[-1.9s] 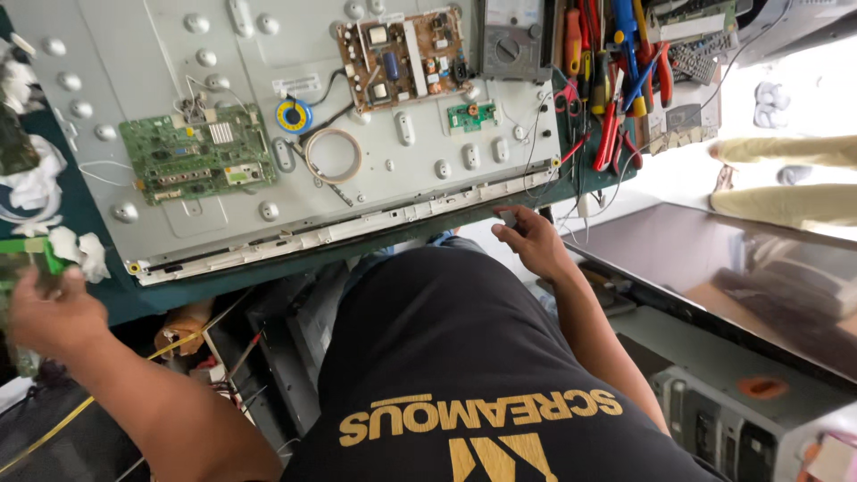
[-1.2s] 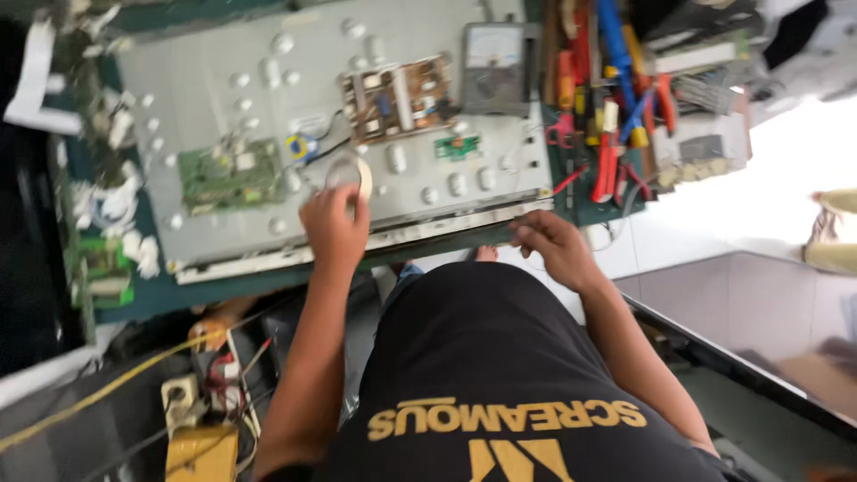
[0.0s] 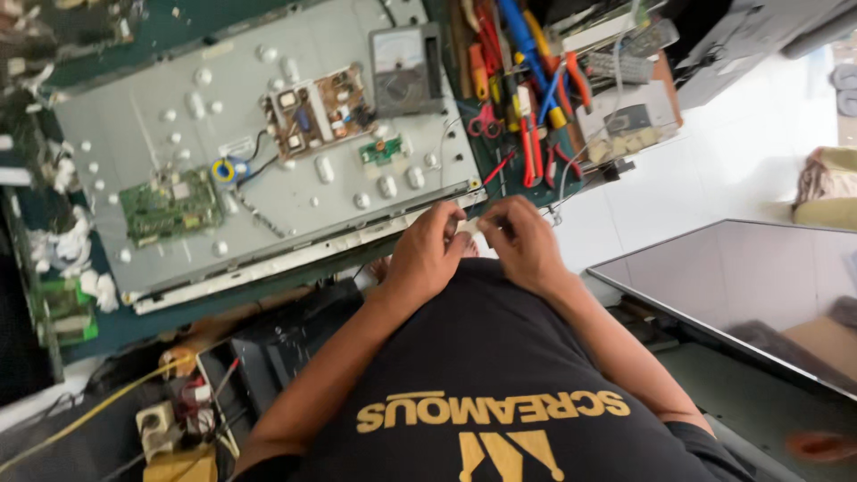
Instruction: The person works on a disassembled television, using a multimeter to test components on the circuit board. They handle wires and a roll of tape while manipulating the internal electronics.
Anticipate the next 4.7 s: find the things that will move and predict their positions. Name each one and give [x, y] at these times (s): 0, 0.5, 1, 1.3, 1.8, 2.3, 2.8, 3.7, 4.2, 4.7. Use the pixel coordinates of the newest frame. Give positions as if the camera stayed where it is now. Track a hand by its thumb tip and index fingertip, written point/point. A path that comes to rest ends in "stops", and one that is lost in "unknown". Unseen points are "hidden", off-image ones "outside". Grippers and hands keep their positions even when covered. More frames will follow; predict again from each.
roll of cream tape: [465, 232] [447, 221] [361, 212] [343, 211] [342, 216] [255, 186] [255, 206] stops
loose metal cutter blade: hidden [476, 216] [455, 189] [424, 195] [369, 207] [479, 156] [511, 146] stops
small piece of tape: hidden hidden hidden hidden hidden hidden [376, 202] [392, 208] [373, 218] [350, 226]
left hand: [465, 230]/[461, 213] [448, 219]/[453, 215] [366, 208]/[363, 176] [349, 215]/[342, 182] [346, 223]/[338, 187] [269, 198]/[249, 163] [376, 222]/[366, 196] [393, 217]/[388, 208] [373, 220]/[367, 217] [349, 224]/[345, 227]
right hand: [478, 224]/[484, 216] [458, 209]/[466, 204] [437, 200]/[438, 182] [367, 202]/[361, 189] [333, 212]/[342, 220] [464, 164]/[470, 152] [393, 196]/[403, 179] [396, 206]/[399, 206] [425, 208]/[424, 189] [407, 190]/[401, 165]

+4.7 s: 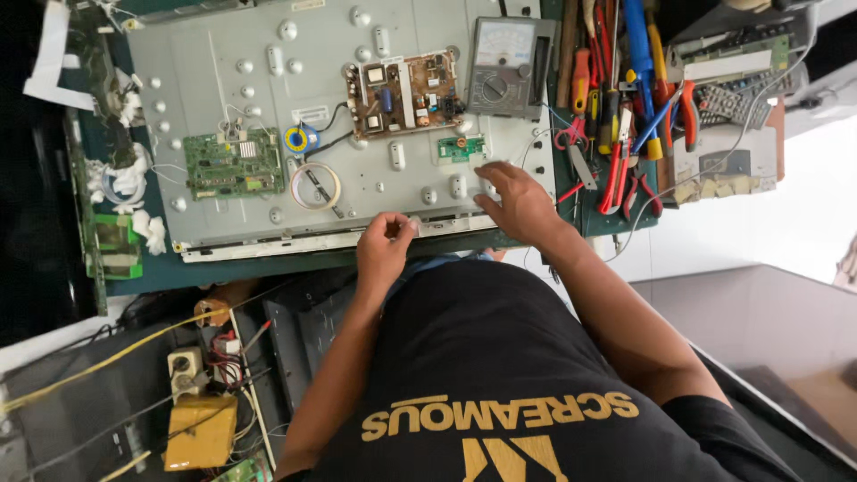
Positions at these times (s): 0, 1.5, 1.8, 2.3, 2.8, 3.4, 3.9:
small piece of tape: [412, 226] [466, 201] [460, 217] hidden hidden hidden hidden
left hand: [413, 224]/[406, 225] [459, 200]/[457, 195] [452, 209]/[452, 205] [447, 177]/[457, 147] [448, 238]/[456, 231] [616, 149]/[630, 101] outside
right hand: [476, 199]/[475, 172] [474, 208]/[477, 205] [467, 224]/[472, 217] [533, 293]/[550, 281] [532, 330]/[548, 327] [560, 323]/[568, 324] [607, 318]/[613, 316]

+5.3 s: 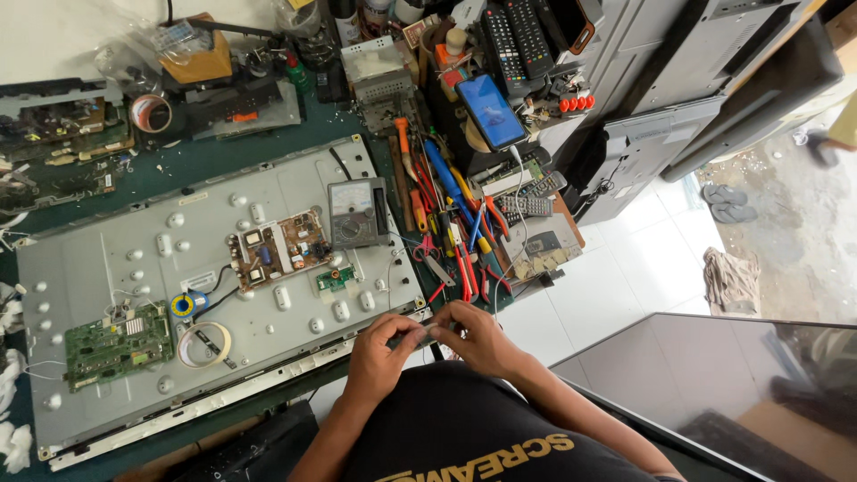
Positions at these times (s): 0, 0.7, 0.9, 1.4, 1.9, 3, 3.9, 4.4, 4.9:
small piece of tape: [430, 328] [401, 332] [353, 323] [306, 284] [311, 282] stops
left hand: [424, 331]/[422, 327] [391, 330]/[389, 326] [351, 323]/[351, 318] [303, 283]/[301, 283] [306, 282]/[306, 280] [307, 279]/[306, 277] [311, 281]/[304, 277] [308, 280]/[294, 281] [307, 280]/[294, 281]
right hand: [431, 332]/[435, 328] [410, 333]/[412, 325] [381, 329]/[385, 294] [347, 316]/[348, 300] [345, 301]/[342, 286] [329, 291]/[321, 276] [328, 277]/[332, 274] stops

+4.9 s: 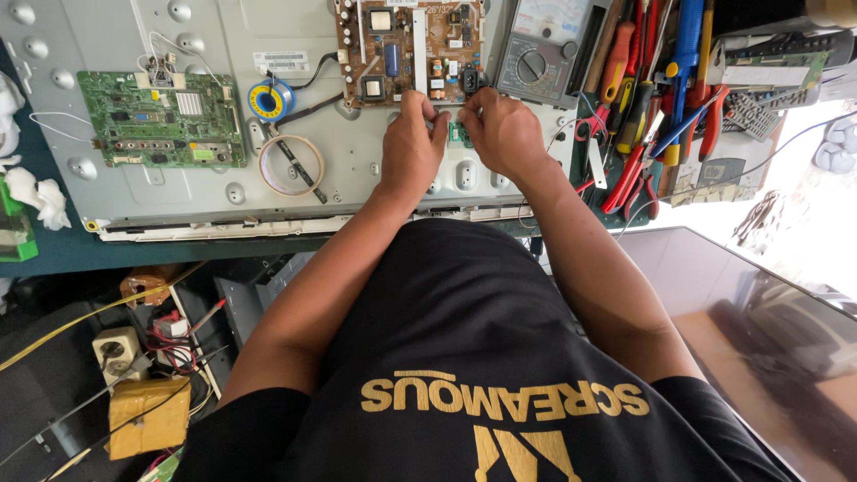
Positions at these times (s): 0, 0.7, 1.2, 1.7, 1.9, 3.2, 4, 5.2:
left hand: [445, 115]/[429, 112] [449, 118]/[431, 110] [449, 117]/[431, 111] [448, 116]/[430, 111] [448, 115]/[431, 111] [439, 157]/[445, 122] [435, 154]/[443, 110] [427, 155]/[440, 114]
right hand: [467, 114]/[476, 113] [467, 115]/[475, 113] [471, 114]/[474, 110] [471, 127]/[460, 123] [468, 125]/[461, 122] [471, 136]/[461, 124] [469, 142]/[452, 114] [470, 139]/[449, 118]

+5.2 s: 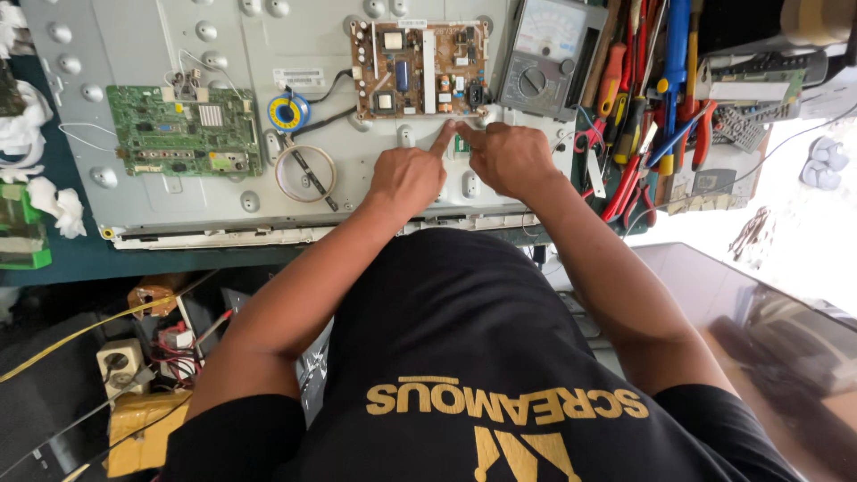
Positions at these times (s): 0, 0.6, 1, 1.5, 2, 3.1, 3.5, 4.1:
left hand: [437, 166]/[448, 128] [447, 162]/[460, 128] [444, 162]/[457, 128] [424, 161]/[445, 135] [434, 166]/[448, 134] [472, 164]/[481, 134] [468, 161]/[476, 134] [465, 160]/[472, 132]
right hand: [477, 152]/[457, 133] [515, 155]/[506, 136] [519, 164]/[514, 141] [518, 173]/[510, 143] [516, 176]/[515, 142] [504, 187]/[502, 156] stops

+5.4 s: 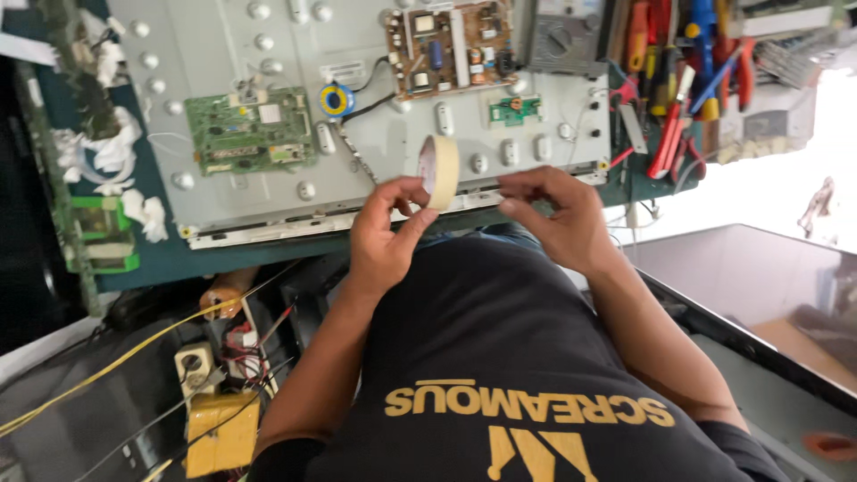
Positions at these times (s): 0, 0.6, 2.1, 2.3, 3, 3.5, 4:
roll of cream tape: [438, 173] [500, 209] [481, 240] [476, 220] [492, 192] [490, 205] [390, 154]
loose metal cutter blade: hidden hidden [627, 120] [645, 121] [539, 183] [527, 200] [629, 130]
left hand: [433, 209]/[416, 182] [503, 241]/[506, 220] [502, 237]/[497, 214] [493, 217]/[488, 189] [509, 198]/[509, 157] [503, 210]/[501, 171] [407, 171]/[403, 129]
right hand: [502, 203]/[504, 176] [526, 216]/[530, 210] [625, 133]/[626, 125] [639, 137]/[647, 125] [538, 190]/[536, 183] [531, 196]/[525, 201] [625, 148]/[627, 138]

